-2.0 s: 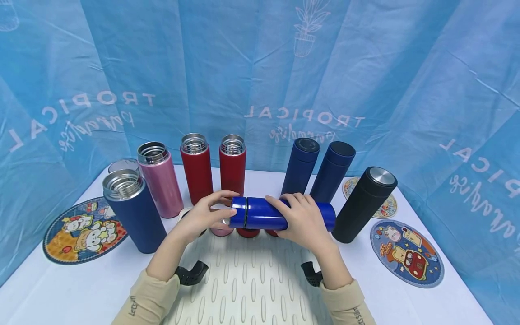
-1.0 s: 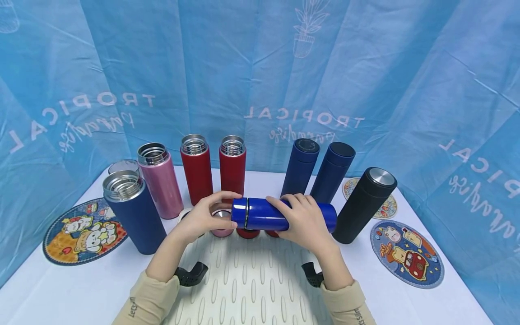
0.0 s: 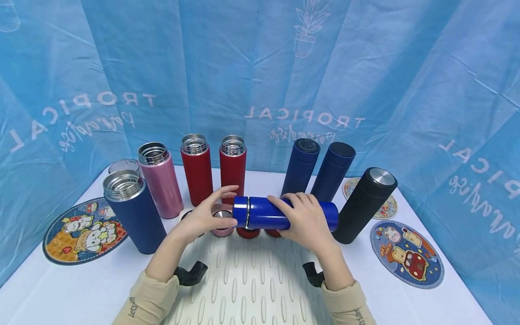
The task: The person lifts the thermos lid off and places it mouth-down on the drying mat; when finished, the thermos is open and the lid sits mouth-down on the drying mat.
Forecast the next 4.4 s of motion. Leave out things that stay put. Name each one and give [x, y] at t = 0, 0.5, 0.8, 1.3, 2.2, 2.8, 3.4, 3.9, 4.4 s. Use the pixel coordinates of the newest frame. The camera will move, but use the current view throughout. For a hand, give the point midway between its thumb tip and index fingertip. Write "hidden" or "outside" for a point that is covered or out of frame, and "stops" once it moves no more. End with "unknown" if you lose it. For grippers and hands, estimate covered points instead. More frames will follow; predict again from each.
glossy blue thermos body: [292, 215] [292, 214] [292, 214] [292, 212] [289, 185] [269, 173] [262, 175] stops
glossy blue thermos lid: [241, 211] [240, 210] [237, 211] [231, 208] [230, 208] [231, 209] [231, 210] [232, 210] [218, 212]
left hand: [234, 202] [236, 206] [234, 201] [228, 197] [227, 197] [227, 197] [228, 198] [228, 199] [214, 206]
right hand: [267, 215] [267, 214] [267, 213] [269, 211] [281, 183] [263, 167] [258, 167] stops

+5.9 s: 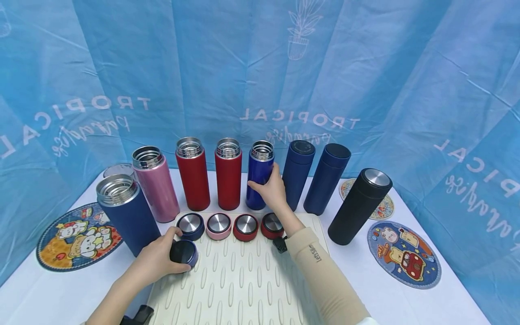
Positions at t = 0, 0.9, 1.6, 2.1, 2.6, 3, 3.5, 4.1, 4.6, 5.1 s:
matte navy thermos body: [295, 179] [295, 179] [293, 179] [295, 178] [297, 175] [295, 187] [296, 196] [292, 204] [289, 211] [288, 217]
matte navy thermos lid: [301, 151] [301, 151] [301, 151] [301, 151] [307, 141] [293, 147] [277, 163] [265, 177] [253, 191] [242, 203]
left hand: [183, 251] [183, 251] [183, 250] [183, 249] [183, 250] [183, 250] [183, 250] [184, 251] [191, 238] [224, 208]
right hand: [255, 170] [291, 172] [291, 169] [290, 168] [290, 165] [286, 174] [282, 185] [276, 194] [270, 202] [264, 209]

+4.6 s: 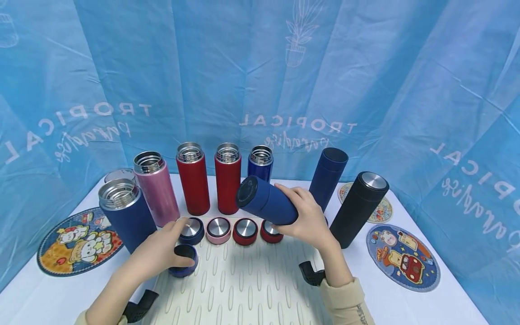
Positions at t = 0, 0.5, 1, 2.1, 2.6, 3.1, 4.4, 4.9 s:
matte navy thermos body: [286, 210] [286, 216] [285, 221] [287, 219] stops
matte navy thermos lid: [252, 194] [241, 206] [235, 217] stops
left hand: [191, 241] [224, 211] [234, 216] [230, 210] [231, 220] [230, 212] [231, 210] [231, 218]
right hand: [269, 205] [263, 212] [256, 219] [256, 219] [256, 220] [256, 221] [260, 220] [261, 219]

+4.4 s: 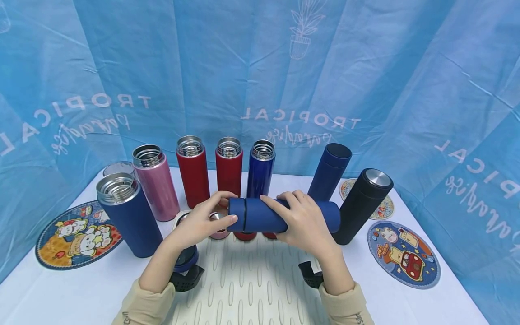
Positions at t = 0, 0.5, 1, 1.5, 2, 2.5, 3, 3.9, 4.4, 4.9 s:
matte navy thermos body: [292, 217] [293, 216] [293, 216] [293, 216] [292, 216] [292, 216] [293, 216] [289, 195] [301, 183] [293, 177]

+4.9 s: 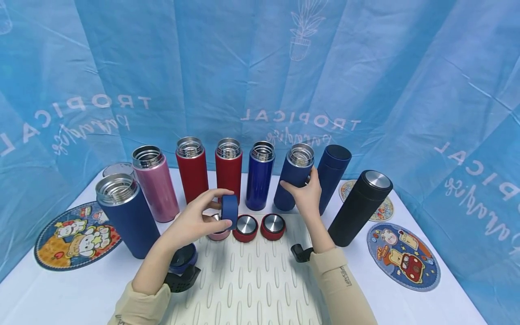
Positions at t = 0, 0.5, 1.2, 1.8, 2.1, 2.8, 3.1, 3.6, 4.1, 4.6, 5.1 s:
matte navy thermos lid: [229, 212] [230, 213] [234, 216] [218, 247] [217, 255] stops
left hand: [228, 206] [229, 207] [233, 213] [219, 246] [219, 253] stops
right hand: [289, 170] [286, 171] [287, 171] [288, 171] [287, 171] [288, 172] [289, 171] [303, 174] [325, 173] [322, 174] [320, 168]

